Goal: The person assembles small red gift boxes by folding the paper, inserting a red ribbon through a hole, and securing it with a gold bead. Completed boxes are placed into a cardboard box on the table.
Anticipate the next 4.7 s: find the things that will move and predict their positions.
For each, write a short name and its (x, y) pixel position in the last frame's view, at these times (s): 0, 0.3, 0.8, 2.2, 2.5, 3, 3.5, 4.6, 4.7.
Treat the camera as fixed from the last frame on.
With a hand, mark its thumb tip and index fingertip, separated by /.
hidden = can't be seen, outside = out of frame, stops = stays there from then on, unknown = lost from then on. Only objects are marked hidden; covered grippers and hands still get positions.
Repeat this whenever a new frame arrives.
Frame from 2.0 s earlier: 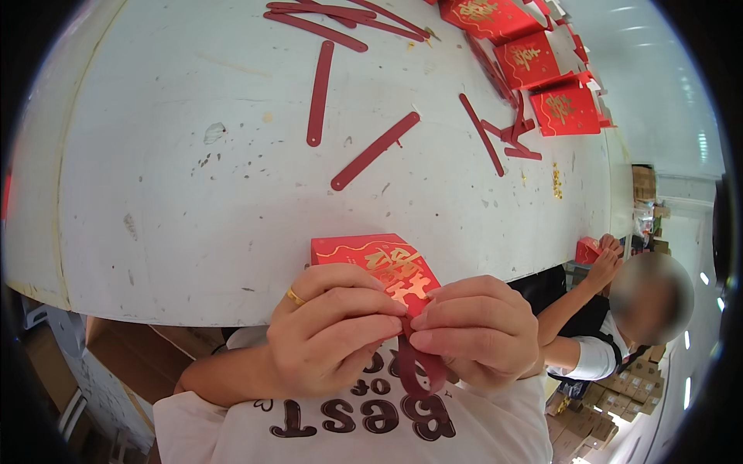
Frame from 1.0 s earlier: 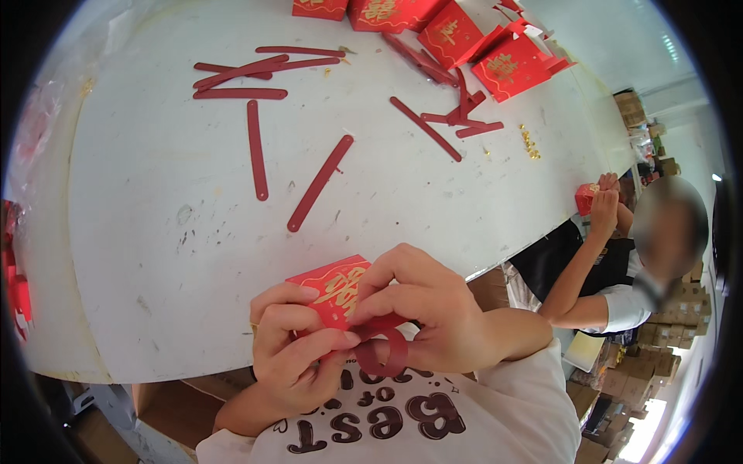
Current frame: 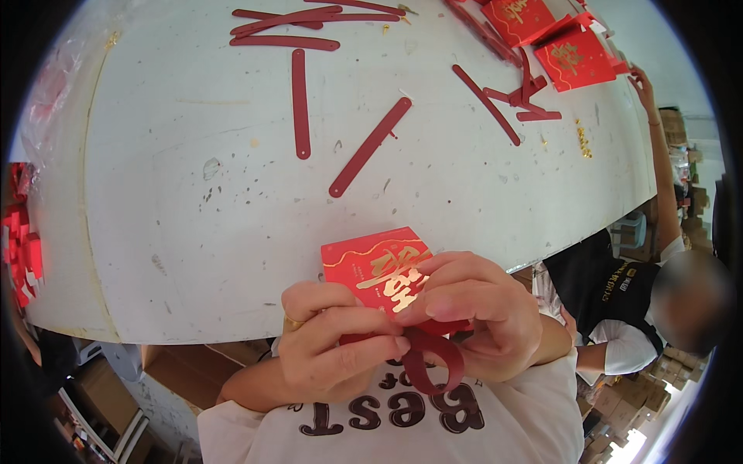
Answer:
red gift box: (377, 273) (382, 273) (392, 274) (485, 306) (528, 333) hidden hidden hidden hidden
red gift box: outside outside outside outside outside outside (398, 293) (431, 312) (435, 306)
dark red ribbon strap: (433, 362) (435, 358) (443, 331) hidden hidden hidden hidden hidden hidden
left hand: (385, 338)/(399, 341) (380, 330)/(400, 335) (393, 316)/(387, 317) (468, 340)/(479, 333) (511, 345)/(542, 323) outside (314, 303)/(297, 207) (354, 353)/(344, 262) (365, 355)/(345, 260)
right hand: (414, 339)/(428, 308) (421, 333)/(440, 316) (435, 316)/(461, 284) (484, 356)/(503, 342) (540, 382)/(552, 366) (518, 304)/(525, 290) (385, 314)/(433, 186) (443, 334)/(444, 276) (445, 333)/(446, 273)

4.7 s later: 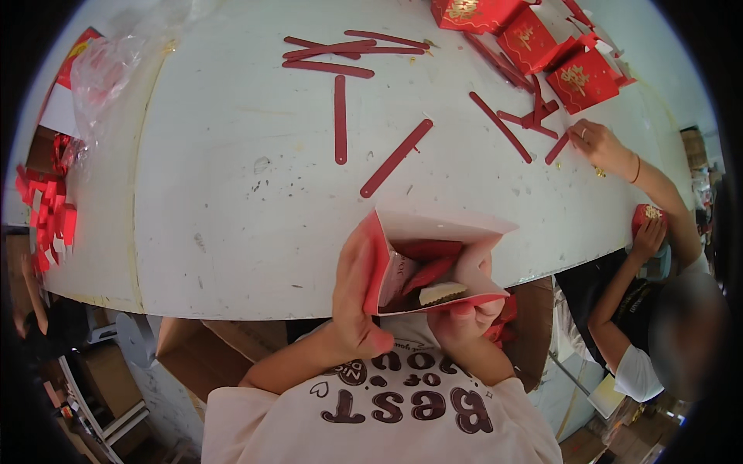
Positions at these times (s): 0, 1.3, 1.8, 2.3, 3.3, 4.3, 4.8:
red gift box: (435, 267) (391, 290) (389, 286) (409, 275) (441, 255) (439, 228) (444, 236)
dark red ribbon strap: (502, 126) (502, 126) (502, 126) (502, 126) (476, 186) (369, 225) (331, 185)
left hand: (376, 327)/(367, 241) (372, 284)/(374, 268) (369, 289)/(380, 286) (381, 298)/(385, 289) (412, 237)/(420, 220) (410, 249)/(417, 236) (410, 240)/(417, 225)
right hand: (451, 317)/(454, 261) (422, 284)/(435, 269) (411, 294)/(415, 283) (529, 158)/(530, 152) (445, 232)/(450, 217) (410, 62)/(419, 63) (451, 278)/(447, 254)

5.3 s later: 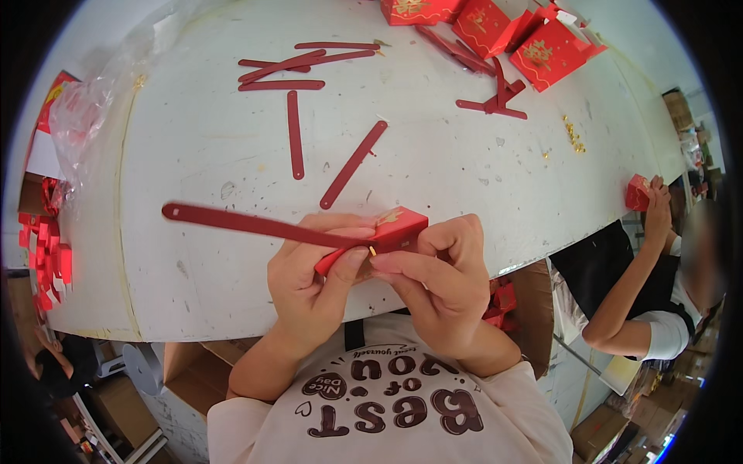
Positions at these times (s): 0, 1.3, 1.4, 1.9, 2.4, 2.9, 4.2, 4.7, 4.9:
red gift box: (385, 235) (385, 237) (388, 239) (365, 250) (355, 250) (372, 245) (355, 248) stops
dark red ribbon strap: (267, 226) (272, 207) (276, 211) (280, 224) (317, 190) (321, 259) (342, 318) stops
small gold fastener: (373, 251) (374, 252) (373, 254) (369, 262) (369, 267) (367, 253) hidden hidden hidden
left hand: (357, 246)/(366, 232) (357, 250)/(362, 234) (357, 252)/(361, 236) (321, 260)/(303, 202) (288, 155)/(300, 139) (343, 242)/(350, 240) (356, 292)/(353, 276) (350, 289)/(352, 282) (347, 288)/(346, 278)
right hand: (387, 269)/(381, 258) (383, 273)/(383, 256) (382, 272)/(385, 257) (370, 279)/(389, 258) (371, 281)/(390, 263) (367, 288)/(388, 260) (374, 300)/(369, 261) stops

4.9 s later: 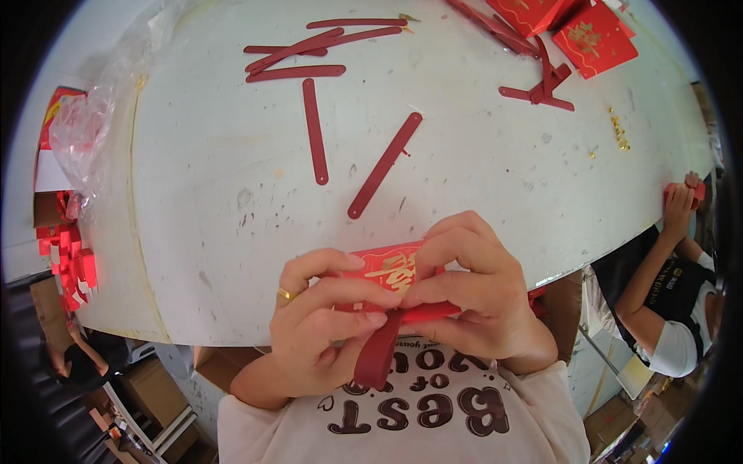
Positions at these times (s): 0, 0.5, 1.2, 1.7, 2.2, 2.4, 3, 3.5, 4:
red gift box: (392, 278) (387, 281) (487, 339) hidden hidden hidden hidden hidden hidden
red gift box: outside outside outside outside (377, 27) (390, 256) (404, 287) (411, 311) (410, 286)
dark red ribbon strap: (375, 357) (357, 326) hidden hidden hidden hidden hidden hidden hidden
left hand: (378, 314)/(377, 316) (380, 316)/(356, 283) (438, 368)/(483, 315) (273, 102)/(278, 82) (370, 191)/(235, 52) (375, 301)/(316, 198) (366, 343)/(352, 265) (368, 324)/(369, 301) (396, 325)/(346, 252)
right hand: (407, 323)/(411, 298) (397, 315)/(407, 292) (469, 343)/(478, 315) (571, 80)/(572, 47) (441, 72)/(435, 43) (405, 301)/(432, 247) (416, 338)/(442, 272) (437, 328)/(435, 312) (426, 317)/(453, 241)

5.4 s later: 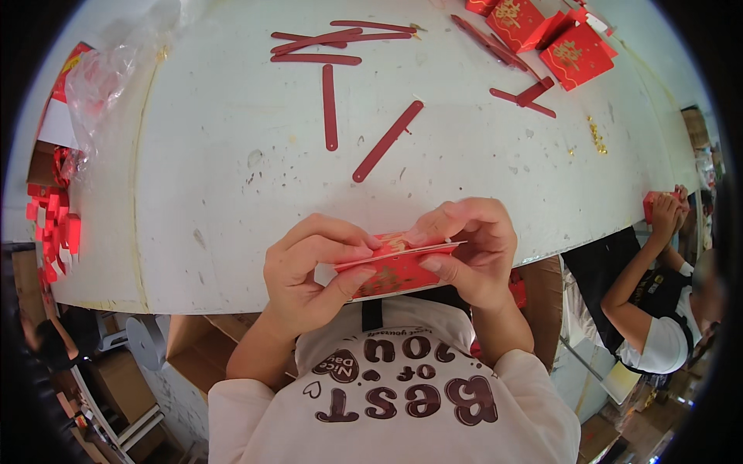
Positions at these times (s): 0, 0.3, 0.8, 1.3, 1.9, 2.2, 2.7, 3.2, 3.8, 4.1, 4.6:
red gift box: (395, 266) (397, 265) (407, 262) (393, 236) (383, 233) (390, 231) (396, 222) (377, 229) (380, 235) (386, 227) (371, 239)
dark red ribbon strap: (388, 140) (388, 140) (388, 140) (376, 129) (444, 216) (423, 293) (365, 207) (362, 136) (437, 169) (428, 147) (428, 176)
small gold fastener: (416, 37) (416, 37) (416, 37) (416, 37) (416, 37) (416, 37) (404, 102) (382, 217) (392, 224) (386, 225) (383, 233)
left hand: (362, 266)/(369, 254) (361, 273)/(392, 265) (389, 286)/(394, 270) (371, 245)/(374, 229) (364, 211)/(368, 191) (366, 232)/(367, 214) (372, 225)/(371, 208) (372, 217)/(368, 196) (374, 228)/(375, 204) (371, 235)/(372, 209) (362, 183)/(395, 155)
right hand: (421, 265)/(426, 231) (430, 265)/(421, 263) (437, 122)/(429, 119) (437, 116)/(436, 114) (400, 197)/(381, 182) (408, 151)/(392, 139) (428, 42)/(429, 40) (402, 224)/(397, 213) (406, 234)/(404, 218) (402, 229)/(409, 214) (389, 245)/(430, 173)

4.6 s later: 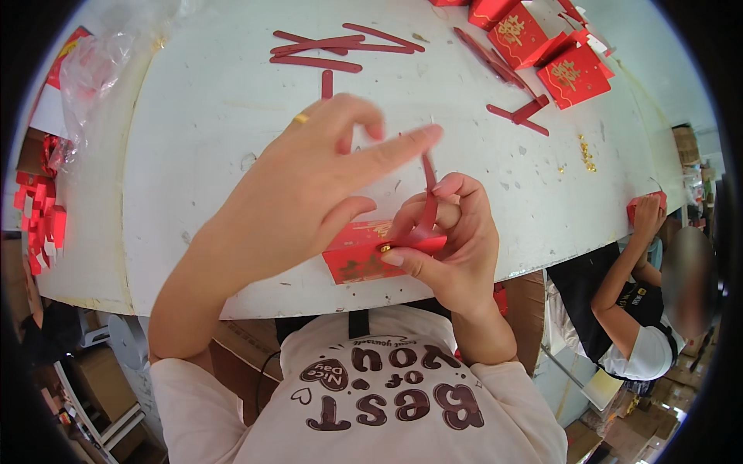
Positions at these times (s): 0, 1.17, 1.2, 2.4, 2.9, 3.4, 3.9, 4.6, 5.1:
dark red ribbon strap: (430, 191) (406, 212) (408, 214) (429, 307) (432, 304) (437, 308) (439, 310) stops
left hand: (366, 196)/(402, 171) (360, 223)/(367, 211) (360, 223)/(367, 211) (377, 300)/(381, 283) (390, 292)/(388, 281) (389, 291)/(387, 290) (394, 301)/(392, 291) (390, 297)/(393, 302) (389, 297)/(396, 301)
right hand: (389, 259)/(434, 190) (389, 260)/(443, 184) (390, 260)/(444, 185) (407, 286)/(406, 275) (410, 290)/(404, 264) (407, 295)/(398, 261) (405, 298)/(408, 264) (409, 297)/(405, 265) (406, 303)/(406, 267)

